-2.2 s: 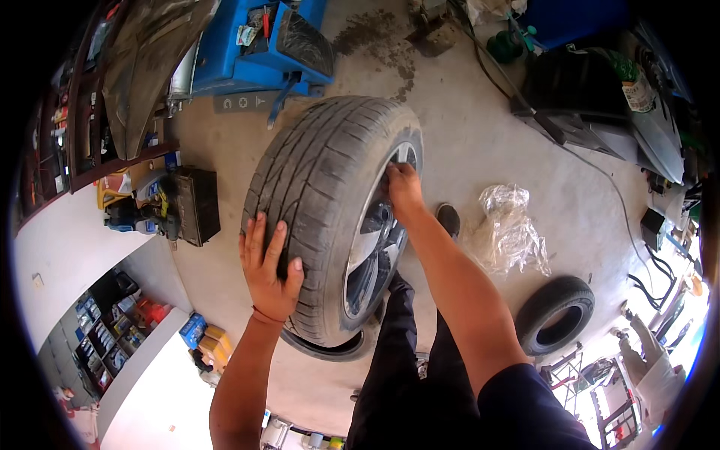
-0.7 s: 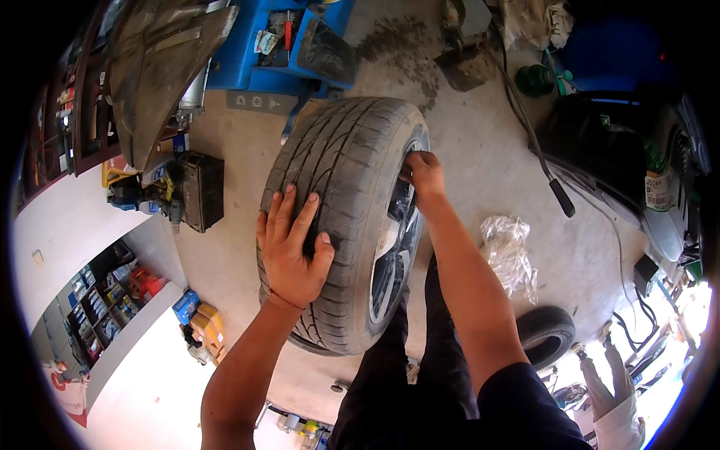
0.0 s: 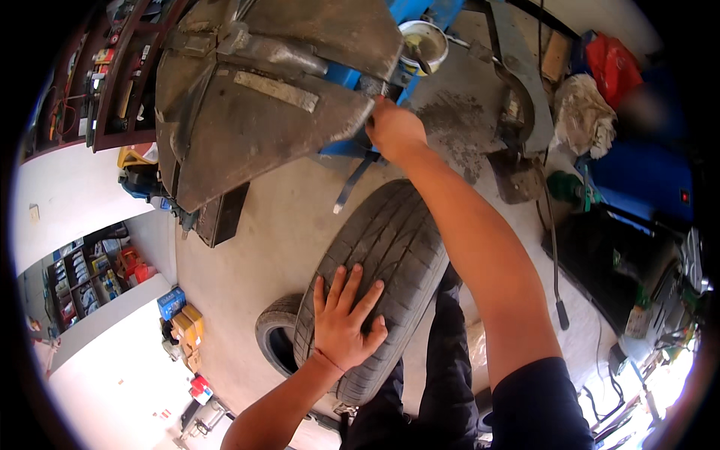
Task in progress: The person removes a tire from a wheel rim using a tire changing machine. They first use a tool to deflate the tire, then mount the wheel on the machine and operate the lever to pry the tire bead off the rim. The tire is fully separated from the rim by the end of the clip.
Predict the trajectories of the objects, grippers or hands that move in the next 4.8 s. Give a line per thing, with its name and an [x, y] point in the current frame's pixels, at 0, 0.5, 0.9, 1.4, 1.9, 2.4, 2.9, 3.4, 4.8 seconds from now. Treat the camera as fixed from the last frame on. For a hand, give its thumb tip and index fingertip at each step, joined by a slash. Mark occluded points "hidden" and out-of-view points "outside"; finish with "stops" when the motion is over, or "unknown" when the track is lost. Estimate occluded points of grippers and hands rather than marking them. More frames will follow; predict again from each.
car wheel with worn tire and alloy rim: [377, 281] [375, 271] [383, 297] [403, 311] [404, 313] [402, 313] [402, 313] hidden [389, 316]
red-handled valve core tool: [377, 115] [371, 109] [492, 191] [459, 265] [463, 261] [464, 259] [462, 261] [465, 259] [449, 256]
left hand: [378, 320]/[380, 283] [379, 317]/[380, 282] [368, 304]/[374, 273] [360, 296]/[367, 267] [366, 300]/[371, 269] [368, 290]/[376, 262] [368, 286]/[376, 257] unknown
right hand: [376, 128]/[377, 116] [378, 100]/[388, 105] [510, 180]/[509, 179] [463, 263]/[465, 264] [468, 258]/[469, 257] [473, 253]/[473, 248] [471, 257]/[470, 254] [472, 257]/[470, 253] [449, 252]/[446, 243]

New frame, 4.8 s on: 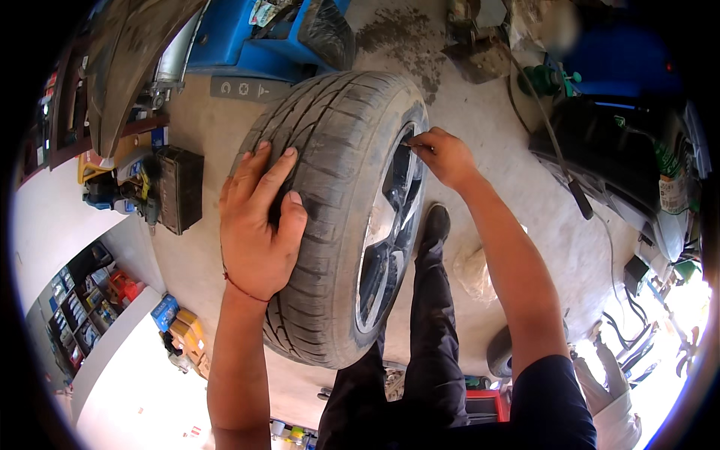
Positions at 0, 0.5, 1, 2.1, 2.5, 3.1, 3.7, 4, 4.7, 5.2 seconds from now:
car wheel with worn tire and alloy rim: [334, 216] [305, 207] [295, 197] [381, 195] [388, 156] [376, 141] [337, 148] [346, 141] [357, 130] [364, 139]
red-handled valve core tool: [414, 145] [380, 37] hidden [277, 5] stops
left hand: [291, 198]/[291, 154] [319, 213]/[309, 164] [339, 193]/[327, 148] [374, 84]/[371, 48] [234, 168]/[247, 163] [299, 206]/[326, 203] [256, 145]/[269, 132] [253, 97]/[254, 94] [252, 118]/[285, 127] [278, 175]/[310, 177]
right hand: [417, 151]/[412, 141] [386, 48]/[394, 51] outside [459, 270]/[454, 229] [424, 237]/[424, 211] [423, 230]/[406, 224] [439, 156]/[423, 159] [443, 194]/[434, 192] [389, 214]/[404, 209] [453, 210]/[418, 211]

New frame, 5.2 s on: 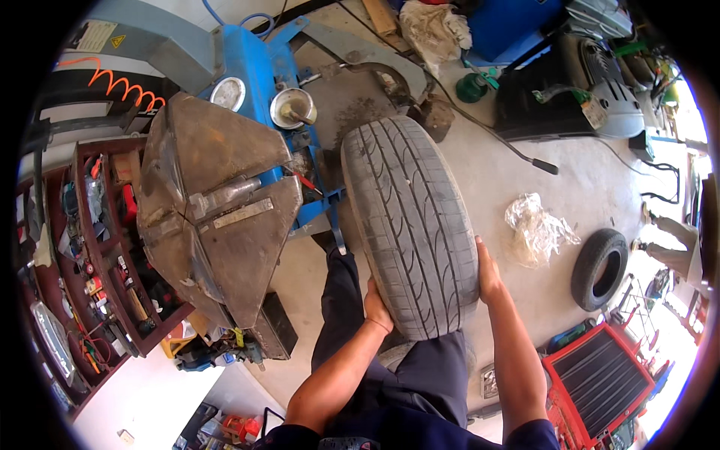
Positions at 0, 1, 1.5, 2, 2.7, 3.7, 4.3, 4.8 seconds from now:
car wheel with worn tire and alloy rim: [409, 227] [419, 223] [405, 217] [413, 219] [414, 221] [405, 237] [413, 242] [416, 235]
bead breaker lever with black grip and metal blade: [489, 133] [503, 129] [452, 70] [447, 89] [454, 100] [434, 92] stops
left hand: [373, 276]/[390, 266] [413, 202]/[405, 172] [402, 189]/[395, 162] [409, 185]/[401, 161] [401, 182]/[395, 156] [377, 179]/[379, 157] [371, 172]/[370, 150] [378, 182]/[378, 158]
right hand: [479, 237]/[462, 247] [563, 142]/[554, 140] [470, 33]/[481, 29] [455, 55]/[469, 28] [464, 52]/[467, 25] [436, 315]/[436, 314] [422, 288]/[424, 300] [436, 287]/[429, 285]

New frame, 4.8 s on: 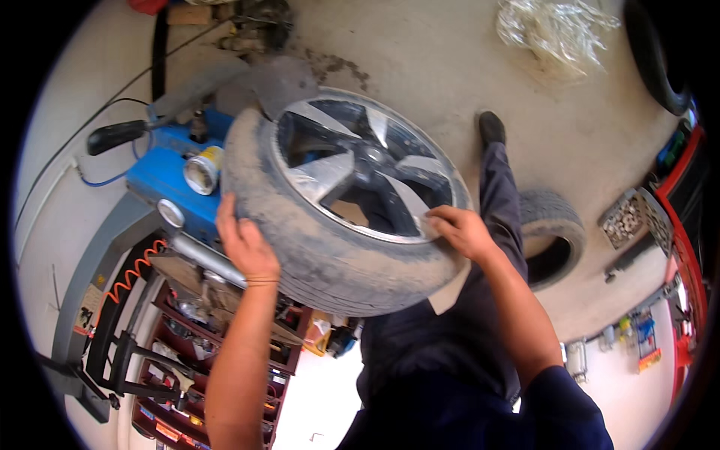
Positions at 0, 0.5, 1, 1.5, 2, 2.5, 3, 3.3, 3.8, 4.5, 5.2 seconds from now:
car wheel with worn tire and alloy rim: [345, 200] [336, 200] [305, 211] [312, 213] [315, 216] [317, 214] [315, 214] [313, 214] [306, 214] [318, 223] [357, 188]
left hand: [243, 220]/[231, 194] [246, 219]/[234, 193] [259, 216]/[241, 192] [263, 211]/[245, 189] [261, 210]/[243, 188] [260, 212]/[244, 189] [261, 211]/[244, 189] [264, 211]/[246, 189] [264, 213]/[245, 189] [279, 218]/[264, 193] [295, 296]/[280, 282]
right hand: [433, 220]/[430, 216] [347, 200]/[335, 188] [401, 216]/[398, 207] [398, 238]/[399, 233] [395, 239]/[396, 235] [394, 239]/[396, 235] [394, 239]/[396, 236] [400, 239]/[400, 234] [400, 238]/[400, 234] [404, 222]/[403, 219] [449, 195]/[451, 188]

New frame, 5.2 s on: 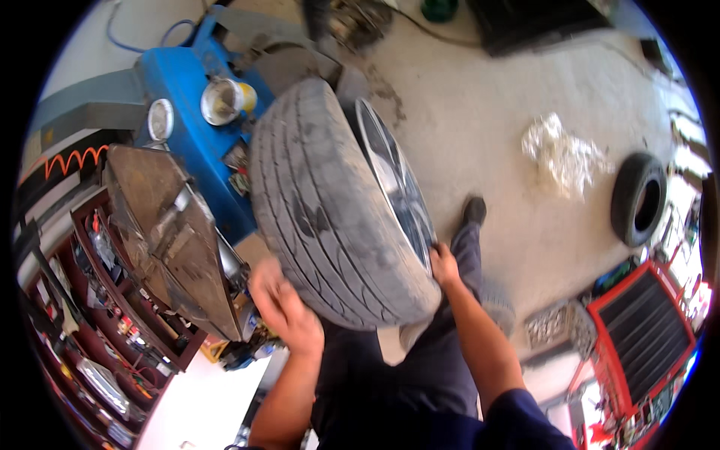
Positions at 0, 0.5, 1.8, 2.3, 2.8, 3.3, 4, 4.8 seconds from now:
car wheel with worn tire and alloy rim: [343, 208] [365, 191] [364, 214] [345, 198] [342, 207] [348, 182] [336, 189] [333, 196]
bead breaker lever with black grip and metal blade: [323, 47] [323, 47] [323, 47] [323, 47] [323, 47] [323, 47] outside outside
left hand: [280, 283]/[265, 260] [360, 284]/[362, 266] [284, 254]/[255, 238] [265, 279]/[265, 261] [300, 283]/[316, 268] [307, 211]/[291, 172] [326, 232]/[308, 191] [328, 230]/[309, 189]
right hand: [428, 247]/[428, 243] [440, 225]/[433, 230] [449, 204]/[453, 202] [418, 211]/[421, 212] [407, 213]/[420, 232] [421, 177]/[431, 190] outside outside

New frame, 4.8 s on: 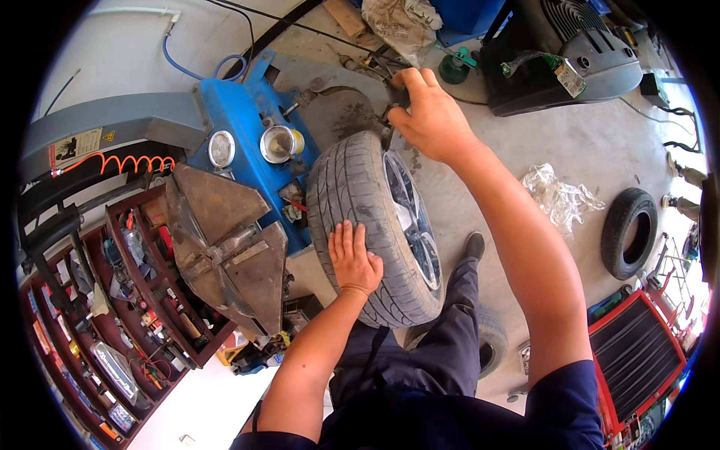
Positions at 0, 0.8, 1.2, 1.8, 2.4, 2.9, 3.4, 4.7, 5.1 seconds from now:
car wheel with worn tire and alloy rim: [375, 231] [376, 230] [376, 233] [377, 236] [366, 236] [363, 235] [404, 251] [448, 237] [432, 237]
bead breaker lever with black grip and metal blade: [394, 110] [387, 139] stops
left hand: [368, 253]/[360, 224] [365, 257]/[356, 228] [357, 257]/[350, 228] [354, 255]/[346, 227] [318, 251]/[302, 234] [332, 239]/[326, 235] [343, 285]/[333, 277] [417, 272]/[432, 264] [413, 272]/[431, 264]
right hand: [395, 108]/[399, 81] [445, 204]/[450, 195] [399, 300]/[419, 275] [381, 293]/[402, 271] [391, 282]/[416, 261] [400, 269]/[422, 253] [425, 301]/[438, 286] [492, 330]/[493, 328] [463, 259]/[470, 258]

